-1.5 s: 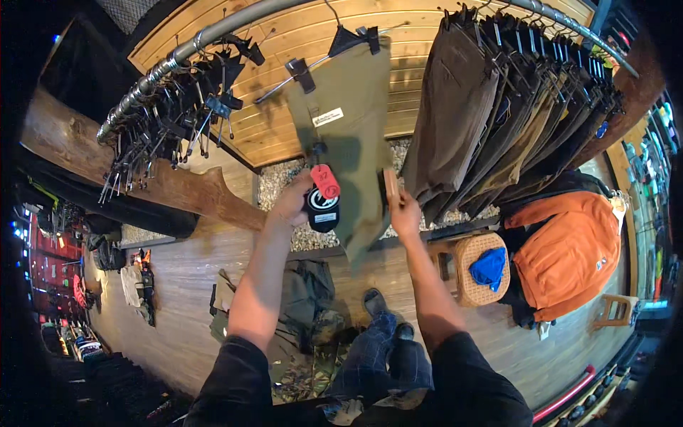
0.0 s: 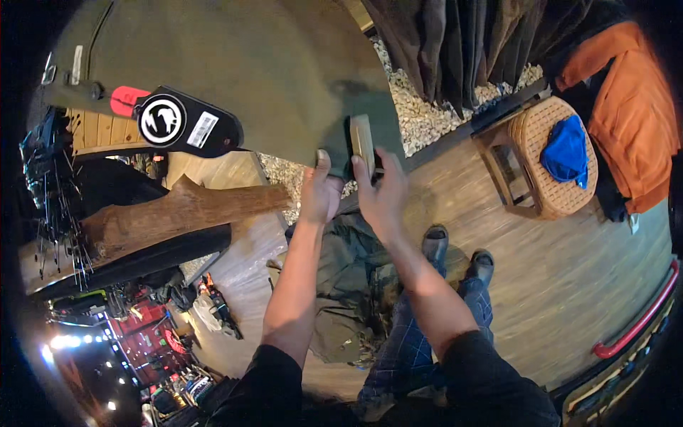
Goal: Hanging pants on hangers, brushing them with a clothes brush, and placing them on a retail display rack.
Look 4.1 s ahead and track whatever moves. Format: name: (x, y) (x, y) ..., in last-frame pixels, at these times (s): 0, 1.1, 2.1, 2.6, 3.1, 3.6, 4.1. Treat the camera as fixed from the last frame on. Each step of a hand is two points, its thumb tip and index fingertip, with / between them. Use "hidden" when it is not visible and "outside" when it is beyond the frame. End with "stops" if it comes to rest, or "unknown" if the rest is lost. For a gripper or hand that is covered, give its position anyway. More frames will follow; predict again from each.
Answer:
olive green pants with red and black tags: (224, 80) (258, 77) (236, 51) (318, 57) (333, 23) stops
wooden clothes brush: (362, 144) (364, 87) hidden hidden hidden (567, 171) (576, 193)
left hand: (322, 151)/(335, 134) (324, 193)/(345, 183) (129, 3)/outside outside unknown
right hand: (374, 162)/(387, 155) (337, 107)/(350, 98) unknown

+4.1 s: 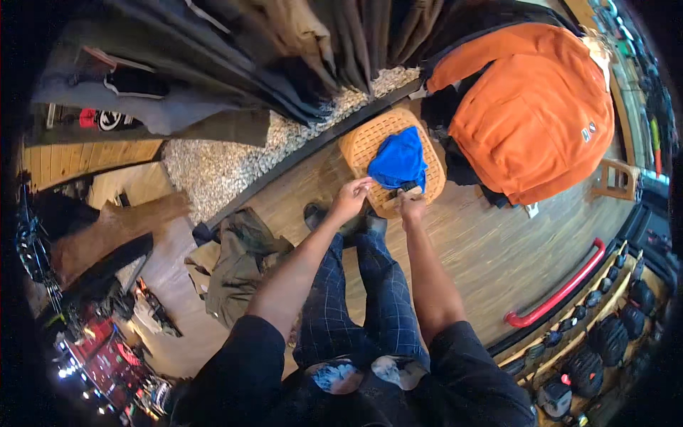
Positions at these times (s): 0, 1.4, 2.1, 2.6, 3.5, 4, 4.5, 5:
dark gray-green pants with black and white tags: (243, 267) (243, 267) (263, 289) (248, 290) (218, 349) (205, 349) (187, 306) (212, 251)
left hand: (349, 190)/(352, 183) (262, 360)/(260, 354) (256, 350)/(260, 343) (204, 374)/(204, 368) outside unknown
right hand: (382, 193)/(392, 198) (262, 322)/(262, 313) (248, 338)/(249, 329) (249, 356)/(248, 349) (203, 413)/(196, 400) (203, 422)/(159, 408) (155, 397)/(142, 385) (146, 327)/(146, 323)

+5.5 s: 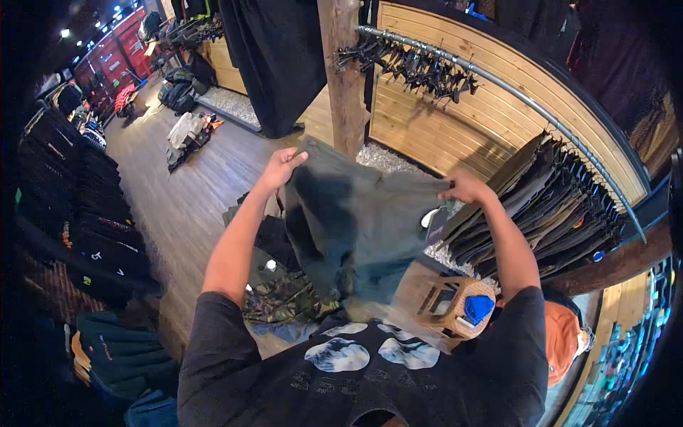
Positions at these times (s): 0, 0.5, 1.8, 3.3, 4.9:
dark gray-green pants with black and white tags: (357, 219) (347, 213) (364, 189) (414, 176) (419, 154)
left hand: (305, 153)/(305, 160) (305, 122)/(318, 118) (343, 146)/(349, 137) (404, 147)/(403, 144) (415, 126)/(414, 124)
right hand: (442, 198)/(444, 187) (428, 154)/(420, 142) (408, 154)/(409, 141) (447, 151)/(448, 145) (495, 109)/(498, 102)

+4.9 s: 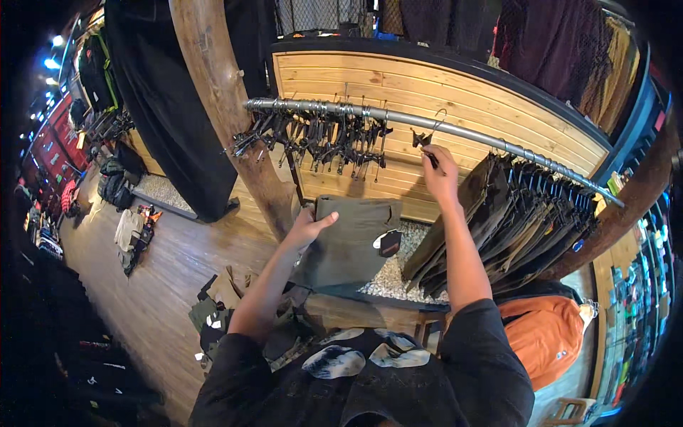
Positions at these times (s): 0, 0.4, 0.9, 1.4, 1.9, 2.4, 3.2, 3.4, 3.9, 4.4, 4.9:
dark gray-green pants with black and white tags: (350, 243) (373, 242) (381, 254) (376, 252) (379, 243) (386, 244) (378, 245) (374, 239) (375, 239) (377, 244) (380, 248)
black clip hanger: (426, 147) (424, 181) (398, 190) (400, 183) (409, 188) (421, 184) (403, 189) (389, 183) (381, 183) (380, 181) (387, 183)
left hand: (336, 215)/(335, 207) (364, 210)/(359, 205) (370, 206)/(364, 204) (367, 196)/(361, 194) (383, 204)/(378, 201) (393, 203)/(389, 194) (383, 201)/(377, 199) (362, 189)/(359, 194) (355, 183)/(356, 181) (355, 189)/(358, 194) (361, 193)/(362, 201)
right hand: (426, 157)/(428, 147) (452, 192)/(451, 175) (431, 196)/(419, 180) (419, 191)/(420, 190) (396, 189)/(391, 178) (403, 170)/(399, 162) (388, 187)/(384, 170) (444, 154)/(434, 154) (431, 183)/(410, 191) (413, 188)/(412, 182) (422, 192)/(415, 177)

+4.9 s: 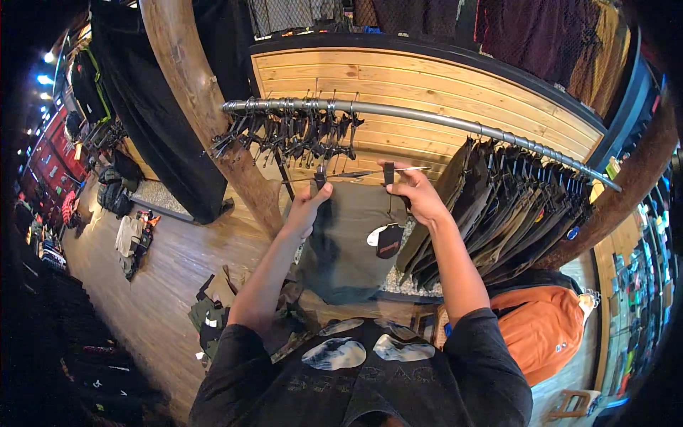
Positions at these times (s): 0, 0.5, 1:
left hand: (328, 186)/(331, 195) (325, 189)/(318, 201) (322, 198)/(321, 198)
right hand: (389, 182)/(383, 168) (386, 198)/(383, 184) (382, 194)/(378, 190)

